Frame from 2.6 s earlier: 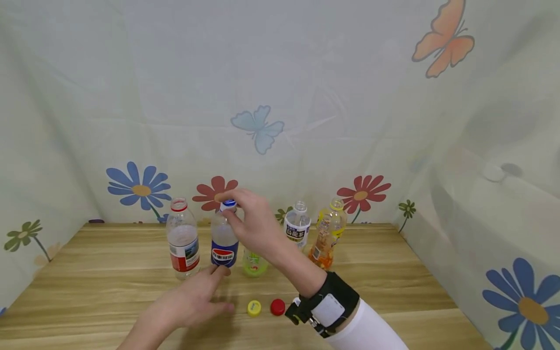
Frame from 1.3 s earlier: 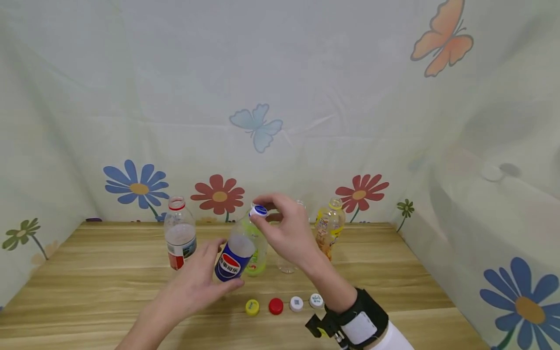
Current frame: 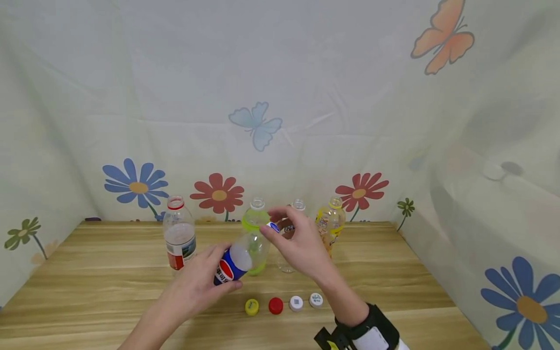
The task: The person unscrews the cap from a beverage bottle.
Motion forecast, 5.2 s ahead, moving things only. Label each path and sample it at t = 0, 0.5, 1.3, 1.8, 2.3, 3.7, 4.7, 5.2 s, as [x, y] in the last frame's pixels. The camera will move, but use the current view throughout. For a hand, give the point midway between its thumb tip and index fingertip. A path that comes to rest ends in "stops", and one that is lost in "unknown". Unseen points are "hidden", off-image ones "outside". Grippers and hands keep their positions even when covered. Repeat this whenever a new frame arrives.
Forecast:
clear Pepsi bottle with blue label: [235, 263] [234, 264] [235, 269] [235, 272] [234, 278] stops
white and blue Pepsi bottle cap: [273, 228] [275, 233] [277, 241] [278, 243] [276, 248] [275, 253] [276, 254] [278, 258]
left hand: [244, 260] [244, 262] [244, 266] [246, 269] [248, 275] [242, 275] stops
right hand: [269, 220] [273, 229] [276, 237] [276, 239] [274, 247] [277, 242] [277, 251] [278, 252]

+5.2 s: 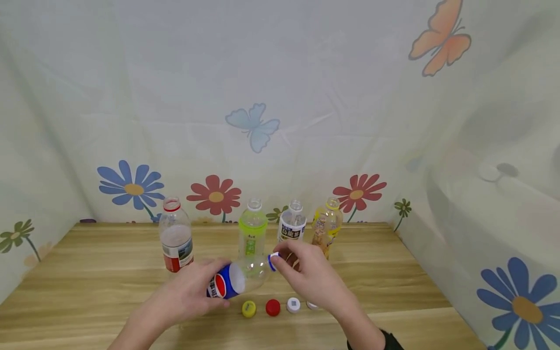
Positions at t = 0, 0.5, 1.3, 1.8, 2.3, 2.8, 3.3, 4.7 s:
white and blue Pepsi bottle cap: [276, 261] [276, 262] [276, 262] [276, 263] [276, 264] [277, 263] [277, 263] [301, 263]
right hand: [276, 254] [277, 259] [278, 252] [277, 259] [278, 251] [277, 257] [278, 259] [299, 261]

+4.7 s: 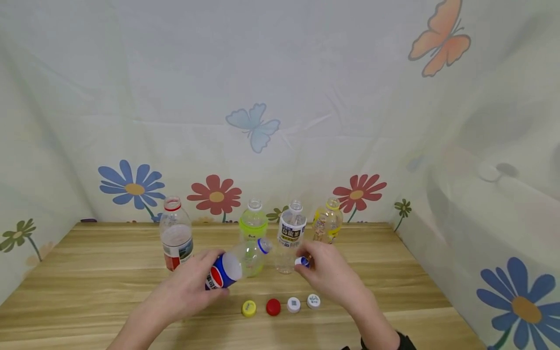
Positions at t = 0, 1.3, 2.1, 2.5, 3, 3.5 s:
clear Pepsi bottle with blue label: [226, 270] [225, 268] [222, 263] [215, 255] [213, 247] [214, 244]
white and blue Pepsi bottle cap: [301, 262] [327, 291] [328, 298] stops
left hand: [234, 268] [235, 267] [232, 262] [227, 251] [223, 244] [223, 238]
right hand: [299, 261] [330, 289] [331, 297] [326, 296] stops

